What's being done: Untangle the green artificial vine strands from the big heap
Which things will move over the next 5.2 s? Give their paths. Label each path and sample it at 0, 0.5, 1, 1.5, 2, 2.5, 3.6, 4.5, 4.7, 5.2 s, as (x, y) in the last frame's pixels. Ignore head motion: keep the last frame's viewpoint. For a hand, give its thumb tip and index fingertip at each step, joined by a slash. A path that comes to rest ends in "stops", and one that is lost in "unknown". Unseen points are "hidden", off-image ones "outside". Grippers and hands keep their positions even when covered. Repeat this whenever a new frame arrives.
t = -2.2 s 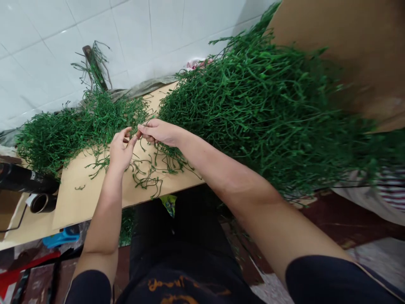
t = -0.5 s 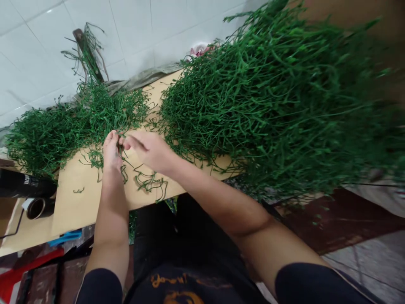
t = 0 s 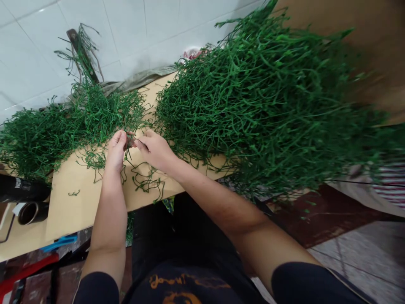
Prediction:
small bunch of green vine strands: (128, 142) (131, 140) (121, 143) (115, 143) (121, 149) (114, 150) (117, 145) (111, 148) stops
left hand: (125, 128)/(129, 136) (129, 128)/(133, 137) (117, 129)/(121, 137) (111, 133)/(114, 141) (120, 130)/(122, 144) (106, 124)/(111, 139) (109, 124)/(114, 138) (100, 125)/(108, 138) stops
right hand: (135, 142)/(135, 146) (134, 142)/(138, 143) (129, 149)/(131, 154) (117, 181)/(123, 185) (131, 139)/(135, 128) (136, 139)/(142, 144) (129, 146)/(135, 136) (137, 156)/(141, 158) (144, 158)/(145, 141) (128, 148)/(127, 124)

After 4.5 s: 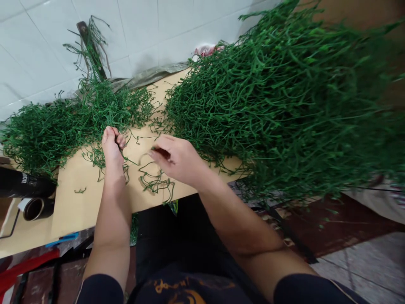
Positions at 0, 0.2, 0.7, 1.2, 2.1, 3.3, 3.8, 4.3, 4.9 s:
small bunch of green vine strands: (120, 145) (121, 146) (122, 145) (117, 146) (125, 145) (131, 138) (131, 137) (132, 137) (138, 137)
left hand: (110, 121)/(117, 135) (109, 120)/(116, 135) (111, 120)/(119, 136) (103, 121)/(114, 137) (119, 123)/(124, 140) (134, 126)/(132, 134) (127, 124)/(126, 133) (134, 126)/(132, 133) (141, 127)/(138, 134)
right hand: (149, 155)/(152, 157) (155, 157)/(156, 140) (137, 146)/(137, 121) (140, 168)/(151, 173) (132, 137)/(135, 143) (158, 139)/(160, 142) (161, 140)/(170, 147) (143, 140)/(149, 146) (145, 126)/(150, 138)

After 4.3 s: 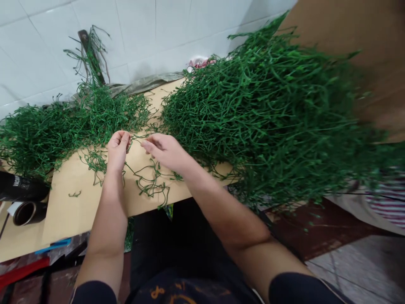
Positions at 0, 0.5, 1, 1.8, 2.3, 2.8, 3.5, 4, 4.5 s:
small bunch of green vine strands: (130, 142) (136, 142) (130, 144) (133, 146) (118, 155) (119, 153) (116, 153) (113, 151) (122, 151)
left hand: (132, 131)/(130, 138) (139, 132)/(136, 139) (130, 134)/(128, 140) (129, 137)/(130, 141) (123, 133)/(119, 142) (123, 132)/(121, 144) (116, 128)/(116, 140) (106, 126)/(111, 135) (105, 126)/(112, 127)
right hand: (140, 145)/(146, 151) (143, 131)/(147, 143) (201, 93)/(205, 87) (140, 159)/(155, 166) (169, 135)/(179, 115) (128, 134)/(134, 139) (121, 151)/(122, 149) (119, 164)/(124, 151) (130, 147)/(131, 152)

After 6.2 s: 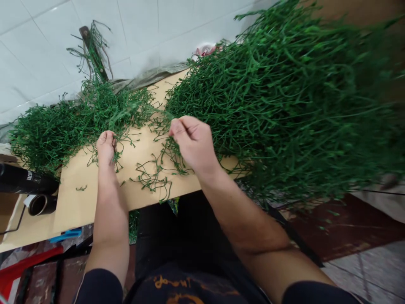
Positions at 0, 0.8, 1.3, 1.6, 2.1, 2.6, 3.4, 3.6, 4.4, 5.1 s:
small bunch of green vine strands: (116, 150) (122, 150) (112, 153) (127, 149) (122, 153) (111, 148) (112, 152) (102, 154) (106, 151) (125, 143)
left hand: (110, 130)/(111, 136) (125, 125)/(124, 134) (105, 126)/(108, 134) (132, 126)/(132, 135) (115, 128)/(117, 135) (92, 122)/(102, 130) (90, 132)/(95, 135) (80, 137)/(84, 142) (91, 135)/(94, 139) (121, 125)/(124, 130)
right hand: (174, 119)/(175, 139) (140, 129)/(145, 125) (138, 151)/(147, 160) (131, 141)/(142, 148) (132, 164)/(143, 173) (180, 124)/(189, 116) (128, 172)/(135, 181) (135, 169)/(138, 179) (123, 184)/(133, 191) unknown

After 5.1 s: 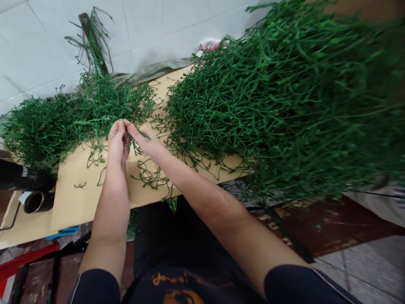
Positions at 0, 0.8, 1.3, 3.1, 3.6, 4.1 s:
small bunch of green vine strands: (128, 138) (115, 150) (128, 144) (88, 297) (88, 291) hidden
loose tangle of short green vine pieces: (154, 176) (154, 176) (154, 176) (154, 176) (157, 160) (155, 150)
left hand: (122, 119)/(125, 125) (100, 128)/(102, 130) (115, 123)/(118, 122) (100, 263)/(95, 272) (87, 222)/(90, 222) (151, 159)/(146, 147)

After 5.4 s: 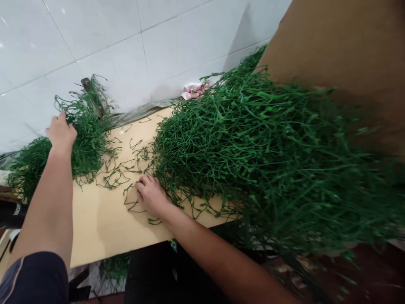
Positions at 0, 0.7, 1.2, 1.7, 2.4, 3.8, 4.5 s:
small pile of green vine strands: (85, 131) (98, 154) stops
loose tangle of short green vine pieces: (139, 198) (137, 200) (130, 204) (136, 202) (142, 206) (152, 216) (152, 216)
single green vine strand: hidden hidden hidden hidden hidden (146, 152) (151, 164)
left hand: (72, 125)/(63, 113) (93, 183)/(84, 168) (115, 197)/(122, 174) (117, 185)/(119, 183) (119, 190)/(125, 185) (122, 179)/(110, 157) (135, 205)/(131, 217)
right hand: (138, 192)/(136, 190) (138, 196)/(141, 188) (132, 193)/(135, 195) (148, 198)/(151, 187) (144, 181)/(143, 181) (145, 154)/(152, 159) (146, 151)/(140, 149)

